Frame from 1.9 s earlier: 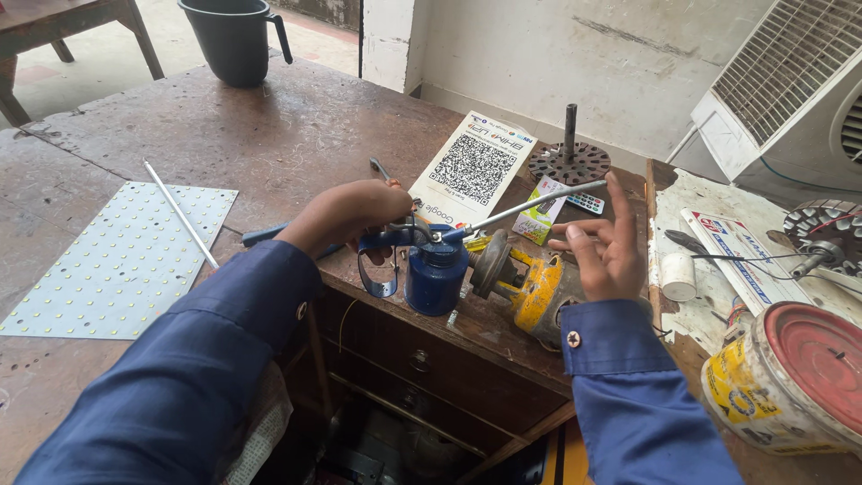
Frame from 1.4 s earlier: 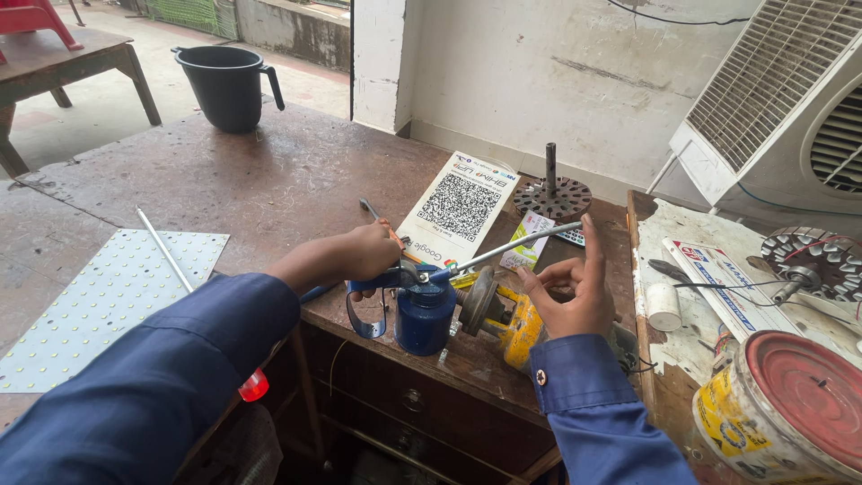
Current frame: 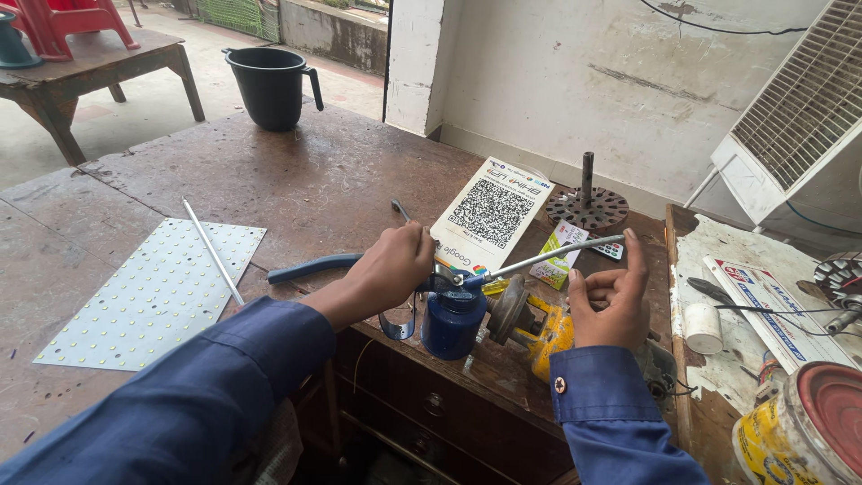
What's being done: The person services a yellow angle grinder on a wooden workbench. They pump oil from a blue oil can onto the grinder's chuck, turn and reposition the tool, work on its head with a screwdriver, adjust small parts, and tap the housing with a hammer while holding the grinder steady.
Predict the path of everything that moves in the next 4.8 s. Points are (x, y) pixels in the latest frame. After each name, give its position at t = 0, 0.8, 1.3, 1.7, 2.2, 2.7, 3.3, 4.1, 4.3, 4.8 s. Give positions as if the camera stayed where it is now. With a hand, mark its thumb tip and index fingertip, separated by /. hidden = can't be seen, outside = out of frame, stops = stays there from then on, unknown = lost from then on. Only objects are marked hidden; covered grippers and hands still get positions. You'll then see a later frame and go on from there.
blue pump oil can: (453, 319) (451, 328) (448, 328) (440, 327) (434, 332) (434, 327) stops
left hand: (433, 232)/(421, 253) (427, 251)/(414, 271) (427, 235)/(417, 262) (423, 235)/(405, 275) (417, 243)/(395, 288) (412, 251)/(393, 258) (391, 275)/(395, 259) (394, 272)/(394, 262) (389, 276)/(392, 263) (384, 288)/(390, 266)
right hand: (571, 275)/(633, 234) (579, 282)/(634, 241) (578, 285)/(628, 243) (572, 286)/(620, 238) (574, 290)/(619, 241) (572, 286)/(619, 234) stops

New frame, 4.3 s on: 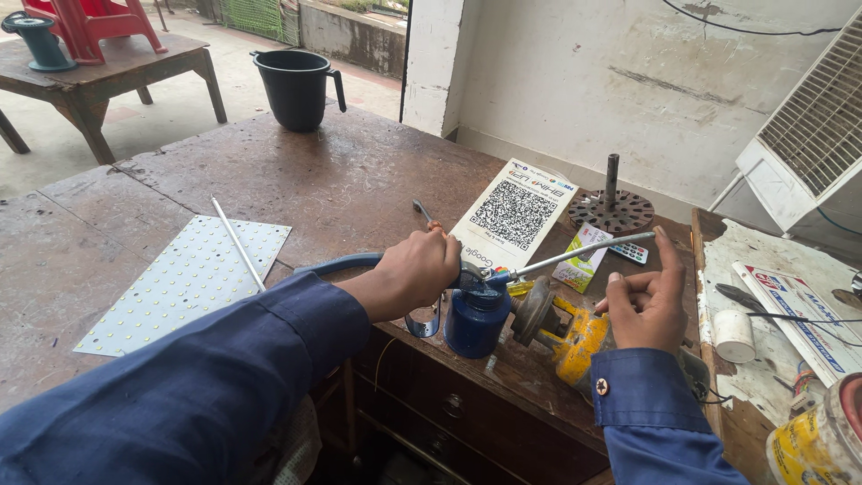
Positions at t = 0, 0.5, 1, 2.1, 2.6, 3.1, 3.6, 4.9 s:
blue pump oil can: (477, 317) (476, 318) (476, 321) (470, 320) (465, 324) (462, 327) (452, 334) (392, 453)
yellow and grey grinder motor: (587, 349) (587, 349) (587, 349) (587, 349) (587, 349) (587, 349) (587, 349) (587, 366)
left hand: (432, 268)/(435, 256) (426, 280)/(432, 259) (426, 291)/(432, 256) (438, 262)/(433, 251) (451, 234)/(442, 276) (402, 234)/(422, 288) (406, 262)/(415, 324) (384, 357)/(364, 463)
right hand: (613, 279)/(662, 232) (616, 280)/(663, 231) (615, 281)/(664, 232) (611, 282)/(658, 231) (607, 285)/(652, 228) (605, 286)/(651, 228) (607, 288)/(644, 230) (578, 339)/(563, 333)

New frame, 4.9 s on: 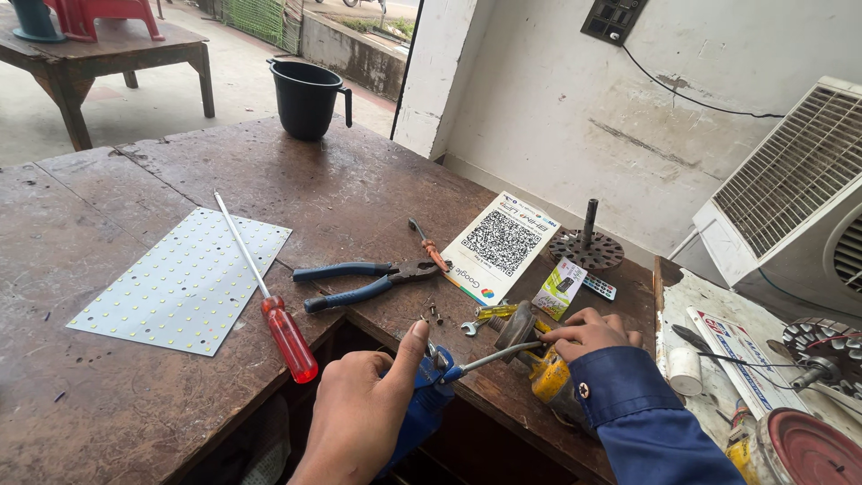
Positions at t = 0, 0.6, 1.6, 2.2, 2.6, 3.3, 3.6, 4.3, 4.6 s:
blue pump oil can: (420, 404) (423, 403) (410, 398) (403, 399) (406, 402) (416, 374) (431, 340) (401, 363) (399, 356)
left hand: (422, 325)/(393, 413) (423, 323)/(400, 414) (450, 346)/(412, 417) (448, 347)/(410, 414) (448, 352)/(419, 424) (419, 311)/(397, 379) (426, 281)/(419, 337) (444, 320)/(402, 371) (459, 309)/(408, 359)
right hand: (560, 347)/(548, 342) (559, 340)/(549, 341) (558, 351)/(548, 335) (559, 350)/(550, 333) (561, 352)/(551, 320) (547, 357)/(559, 306) (521, 403)/(566, 289) (534, 390)/(568, 290) (533, 392)/(565, 291)

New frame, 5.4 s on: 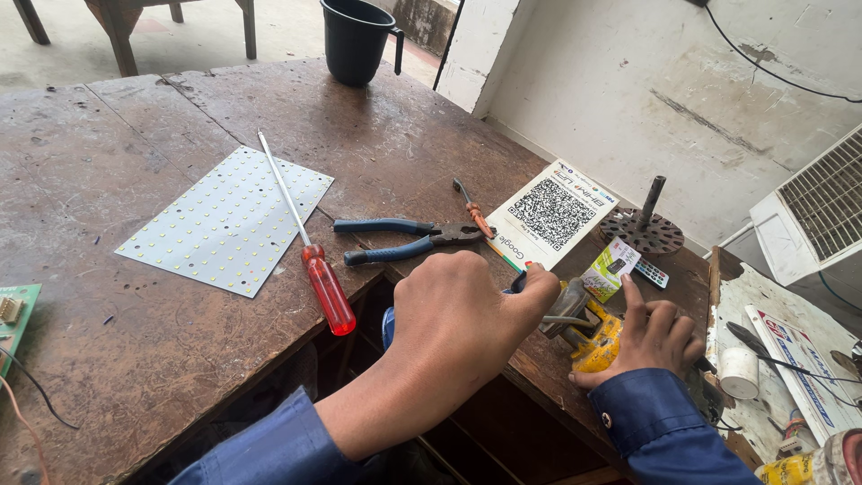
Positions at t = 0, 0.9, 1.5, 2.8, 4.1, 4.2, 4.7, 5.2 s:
blue pump oil can: (438, 319) (438, 319) (436, 318) (440, 306) (436, 309) (434, 309) (443, 299) (449, 229)
left hand: (544, 272)/(479, 321) (548, 269)/(488, 321) (547, 268)/(487, 323) (554, 250)/(498, 295) (545, 252)/(495, 290) (542, 250)/(492, 288) (528, 223)/(481, 277) (445, 141)/(436, 207)

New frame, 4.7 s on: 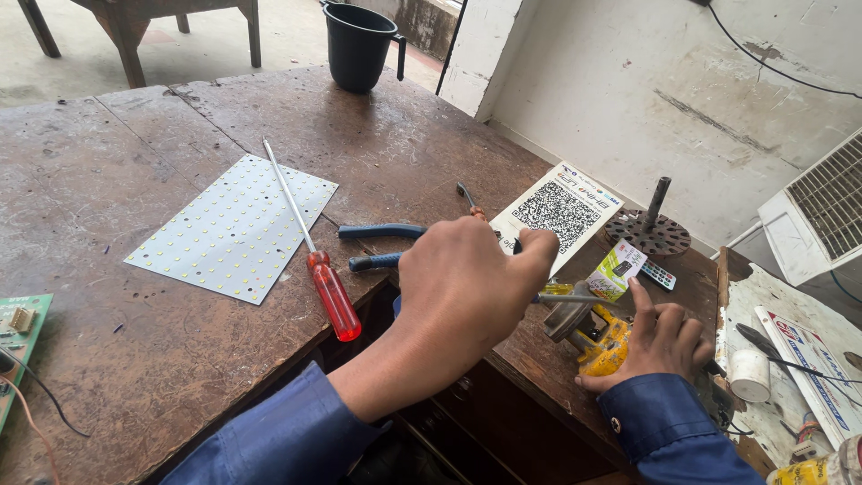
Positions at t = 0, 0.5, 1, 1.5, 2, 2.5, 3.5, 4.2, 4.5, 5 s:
blue pump oil can: (451, 302) (455, 233) (419, 182) (407, 183) stops
yellow and grey grinder motor: (616, 353) (617, 352) (621, 344) (615, 344) (617, 352) (637, 350) (633, 347) (629, 366) (630, 374) (641, 371)
left hand: (537, 227)/(490, 280) (453, 146)/(444, 212) (408, 111)/(413, 164) (504, 232)/(480, 194) (556, 344)/(617, 278) (576, 356)/(596, 295) (576, 339)/(594, 290) (543, 353)/(601, 287) (550, 361)/(583, 292) (569, 369)/(590, 311)
right hand: (581, 383)/(636, 282) (582, 381)/(637, 282) (578, 373)/(634, 276) (651, 300)/(651, 285) (679, 324)/(707, 316) (694, 329)/(685, 303) (681, 316)/(699, 310) (610, 418)/(730, 354) (611, 421)/(751, 371) (657, 444)/(704, 358)

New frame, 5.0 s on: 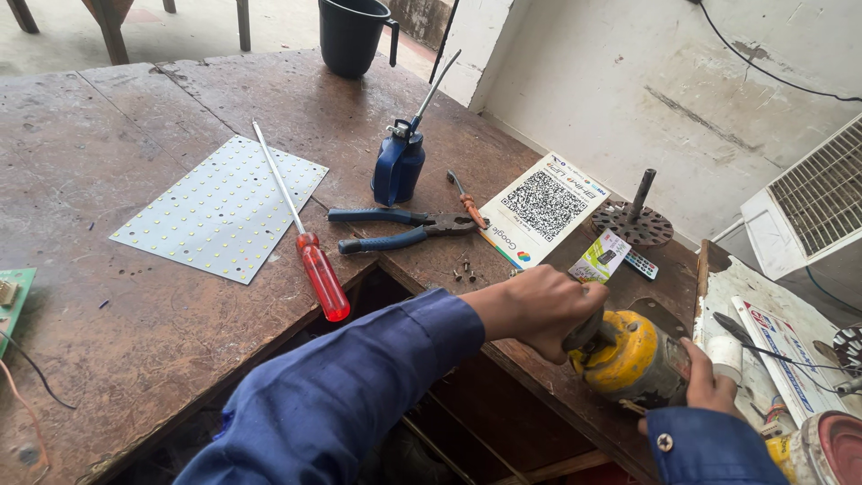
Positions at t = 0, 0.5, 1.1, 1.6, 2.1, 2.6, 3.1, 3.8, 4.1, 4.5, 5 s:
yellow and grey grinder motor: (629, 356) (608, 303) (599, 299) (599, 312) stops
left hand: (560, 352)/(582, 296) (602, 323)/(573, 318) (579, 320)/(529, 272) (568, 314)/(532, 289) (596, 393)/(605, 324) (613, 354)/(586, 290) (603, 351)/(557, 303) (600, 385)/(620, 313) (610, 372)/(591, 297) (628, 315)/(593, 237) (561, 229)/(574, 288)
right hand: (643, 427)/(689, 345) (648, 343)/(664, 281) (634, 313)/(682, 270) (631, 303)/(672, 302) unknown

